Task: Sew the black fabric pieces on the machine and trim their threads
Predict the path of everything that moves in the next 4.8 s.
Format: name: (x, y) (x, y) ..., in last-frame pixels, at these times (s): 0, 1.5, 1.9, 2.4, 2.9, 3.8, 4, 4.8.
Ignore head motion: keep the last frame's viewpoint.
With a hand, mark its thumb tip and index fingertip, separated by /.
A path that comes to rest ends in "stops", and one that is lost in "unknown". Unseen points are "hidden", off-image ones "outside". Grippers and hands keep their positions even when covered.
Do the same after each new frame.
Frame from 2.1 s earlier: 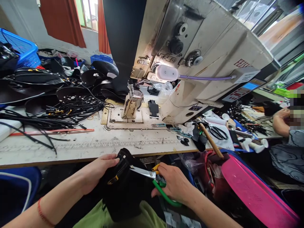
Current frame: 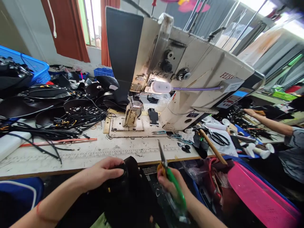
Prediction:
scissors with green and yellow handles: (166, 167) (153, 172) (154, 173) (152, 176) (155, 181) (152, 185) (152, 185) (151, 141)
black fabric piece with zipper: (124, 190) (109, 202) (109, 203) (109, 206) (113, 210) (114, 217) (113, 217) (108, 201)
left hand: (127, 170)/(127, 174) (115, 186)/(119, 181) (115, 188)/(120, 182) (113, 191)/(119, 186) (117, 197)/(122, 188) (124, 203)/(123, 189) (123, 203)/(123, 189) (109, 199)/(118, 190)
right hand: (155, 179)/(159, 180) (155, 184)/(161, 172) (157, 179)/(160, 171) (159, 180)/(160, 180) (165, 184)/(161, 182) (166, 183)/(158, 180) (162, 184)/(157, 181) (126, 203)/(119, 196)

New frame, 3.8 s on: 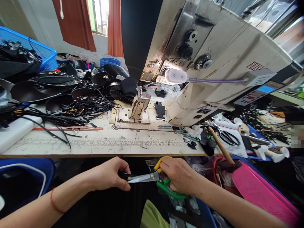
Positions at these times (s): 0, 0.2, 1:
scissors with green and yellow handles: (158, 177) (158, 177) (159, 134)
black fabric piece with zipper: (120, 201) (119, 202) (115, 187)
left hand: (130, 190)/(129, 178) (129, 190)/(128, 178) (116, 185)/(124, 178)
right hand: (171, 177)/(163, 173) (167, 177)/(162, 174) (131, 191)/(125, 184)

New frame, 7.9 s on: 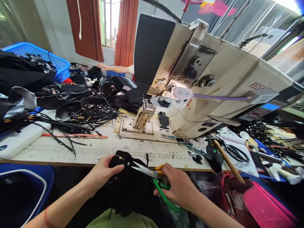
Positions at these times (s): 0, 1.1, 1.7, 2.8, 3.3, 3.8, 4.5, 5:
scissors with green and yellow handles: (156, 175) (152, 175) (155, 177) (152, 174) (170, 155) (149, 154) (160, 183) (161, 187)
black fabric piece with zipper: (126, 181) (127, 182) (129, 184) (131, 185) (129, 189) (118, 187) (120, 209) (119, 221)
left hand: (127, 164)/(125, 163) (128, 167)/(126, 164) (131, 166)/(128, 166) (133, 166)/(131, 169) (126, 168)/(126, 170) (118, 143)/(119, 140) (125, 201)/(126, 179) (128, 202)/(127, 193)
right hand: (152, 195)/(161, 180) (153, 181)/(158, 181) (158, 183)/(164, 186) (162, 183)/(158, 180) (156, 168)/(155, 165) (133, 165)/(142, 158) (157, 196)/(163, 181) (171, 189)/(166, 183)

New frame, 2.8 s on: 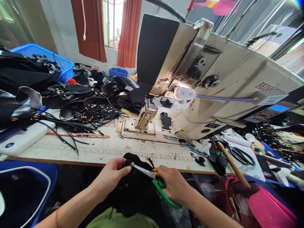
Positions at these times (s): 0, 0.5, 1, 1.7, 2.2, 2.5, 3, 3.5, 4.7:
scissors with green and yellow handles: (154, 175) (172, 156) (151, 155) (161, 185) (163, 189) (163, 189) (163, 189) (162, 188) (164, 154)
black fabric piece with zipper: (132, 186) (130, 190) (119, 187) (121, 209) (120, 221) (121, 221) (122, 219) stops
left hand: (135, 166)/(132, 170) (127, 169)/(128, 170) (119, 143)/(121, 140) (126, 201)/(127, 179) (130, 203)/(128, 194) (131, 203)/(129, 193) (132, 203)/(129, 194) (132, 203)/(131, 191) (119, 204)/(127, 187)
right hand: (164, 184)/(160, 181) (157, 169)/(156, 166) (135, 166)/(144, 158) (158, 198)/(165, 183) (173, 191)/(168, 185) (173, 194)/(170, 190) (174, 191)/(170, 189) (170, 192)/(167, 189) (162, 160)/(168, 159)

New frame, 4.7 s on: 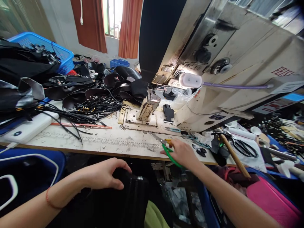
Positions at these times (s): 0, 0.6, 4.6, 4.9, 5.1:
scissors with green and yellow handles: (165, 144) (161, 132) stops
black fabric piece with zipper: (124, 199) (106, 188) hidden hidden hidden
black fabric piece with shiny strip: hidden hidden hidden (71, 78) (67, 67)
left hand: (121, 188)/(129, 174) (93, 166)/(91, 186) (75, 87)/(69, 81) (71, 81)/(67, 78) (57, 61)/(56, 59)
right hand: (163, 150)/(169, 150) (127, 184)/(123, 185) unknown

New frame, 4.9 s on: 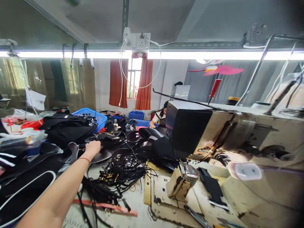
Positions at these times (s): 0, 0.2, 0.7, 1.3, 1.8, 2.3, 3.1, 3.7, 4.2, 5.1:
scissors with green and yellow handles: (209, 225) (209, 225) (209, 225) outside hidden hidden outside hidden hidden hidden
black fabric piece with shiny strip: (104, 142) (105, 137) (144, 227) (146, 221) outside outside outside outside outside outside
left hand: (103, 145)/(100, 143) (100, 134)/(99, 131) outside/(142, 203) (160, 175)/(151, 160) outside outside outside outside outside outside

